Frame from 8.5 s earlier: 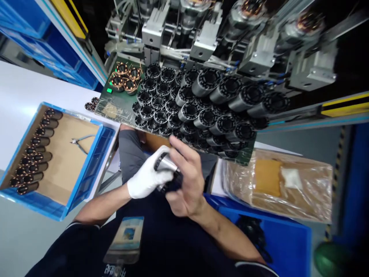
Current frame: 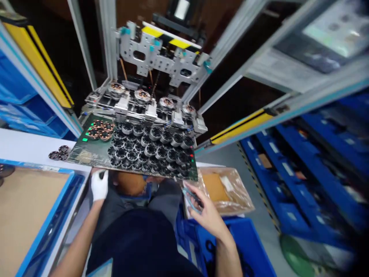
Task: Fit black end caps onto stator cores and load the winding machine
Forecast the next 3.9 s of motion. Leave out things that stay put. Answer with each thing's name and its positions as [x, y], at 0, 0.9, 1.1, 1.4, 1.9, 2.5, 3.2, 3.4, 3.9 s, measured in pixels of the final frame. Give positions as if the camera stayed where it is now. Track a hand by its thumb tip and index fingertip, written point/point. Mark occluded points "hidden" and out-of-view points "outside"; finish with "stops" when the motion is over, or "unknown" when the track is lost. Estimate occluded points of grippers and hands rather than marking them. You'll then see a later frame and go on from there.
stator core with black end caps: hidden hidden hidden [129, 160] [140, 161] [172, 150] [170, 150] [173, 151] [157, 143]
left hand: [107, 172]/[104, 173] [118, 187]/[117, 187] [107, 181]/[108, 183] [95, 150]/[96, 151] [97, 148]/[95, 149] [94, 147]/[92, 148] [92, 149]/[93, 150] [95, 147]/[95, 149] [96, 148]/[96, 150]
right hand: [189, 204]/[185, 182] [194, 180]/[193, 173] [186, 172]/[184, 166] [130, 153]/[127, 155] [144, 153]/[145, 157] [179, 147]/[178, 150] [181, 145]/[179, 149] [183, 144]/[177, 147] [131, 130]/[131, 130]

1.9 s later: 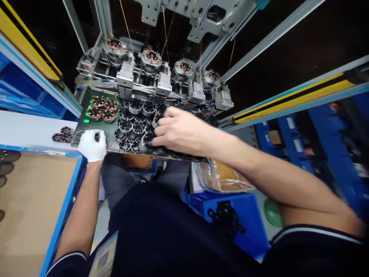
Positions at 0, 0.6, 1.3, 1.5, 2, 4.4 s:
stator core with black end caps: [148, 142] [181, 129] [179, 129] [183, 131] [165, 122] [165, 122]
right hand: [158, 140]/[159, 144] [199, 130]/[197, 133] [202, 128]/[198, 132] [207, 127]/[198, 130] [139, 110]/[138, 110] [181, 146]/[183, 132]

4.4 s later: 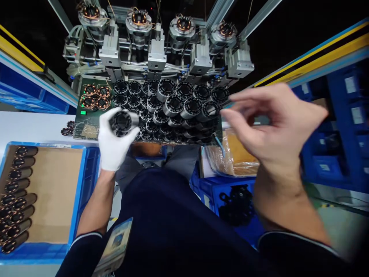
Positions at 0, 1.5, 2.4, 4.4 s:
blue-handled cutting pliers: [219, 142] [258, 166] [215, 135] [215, 135]
copper-wound stator: [91, 12] [91, 12] [91, 12] [92, 119]
copper-wound stator: [139, 17] [139, 17] [139, 17] [96, 117]
right hand: [184, 129]/[186, 114] [244, 173]/[265, 154] [235, 48]/[224, 35] [98, 118]/[102, 118]

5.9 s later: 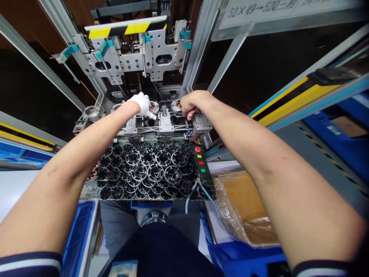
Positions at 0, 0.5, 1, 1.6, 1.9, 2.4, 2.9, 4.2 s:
copper-wound stator: [152, 106] [113, 105] [73, 190] stops
copper-wound stator: [179, 104] [155, 109] [79, 196] [82, 192] [83, 190] [85, 187] stops
stator core with black end caps: hidden hidden hidden [98, 167] [79, 166] [95, 122] [82, 115] [75, 124]
stator core with black end caps: hidden hidden hidden [113, 166] [98, 165] [130, 119] [127, 115] [126, 117]
left hand: [154, 121]/[147, 109] [116, 125]/[103, 119] [77, 196]/[73, 193] [104, 181]/[106, 177] [85, 171]/[79, 161] [100, 126]/[97, 115] [89, 123]/[82, 108] [91, 132]/[80, 117]
right hand: [179, 118]/[183, 117] [155, 129]/[165, 132] [73, 210]/[82, 200] [111, 182]/[114, 181] [96, 175]/[101, 160] [126, 125]/[129, 114] [121, 117]/[126, 110] [120, 128]/[126, 116]

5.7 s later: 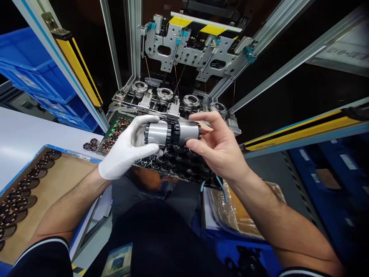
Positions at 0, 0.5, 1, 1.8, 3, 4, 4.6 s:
stator core with black end caps: [157, 134] [157, 124] [145, 71] [142, 82] [140, 85] stops
stator core with black end caps: [187, 133] [179, 126] [174, 82] [169, 88] [166, 91] [166, 91] hidden
stator core with black end caps: hidden hidden hidden hidden [141, 129] [174, 102] [178, 90]
stator core with black end caps: hidden hidden hidden hidden [151, 133] [212, 112] [222, 104]
left hand: [164, 150]/[160, 121] [161, 141]/[158, 115] [145, 86]/[147, 68] [138, 90]/[143, 77] [141, 139]/[141, 137] [178, 113]/[175, 99] [183, 103]/[181, 85]
right hand: [183, 147]/[191, 122] [180, 133]/[182, 121] [169, 91]/[173, 77] [167, 96]/[167, 88] [150, 138]/[151, 137] [204, 118]/[209, 109] [212, 111]/[217, 101]

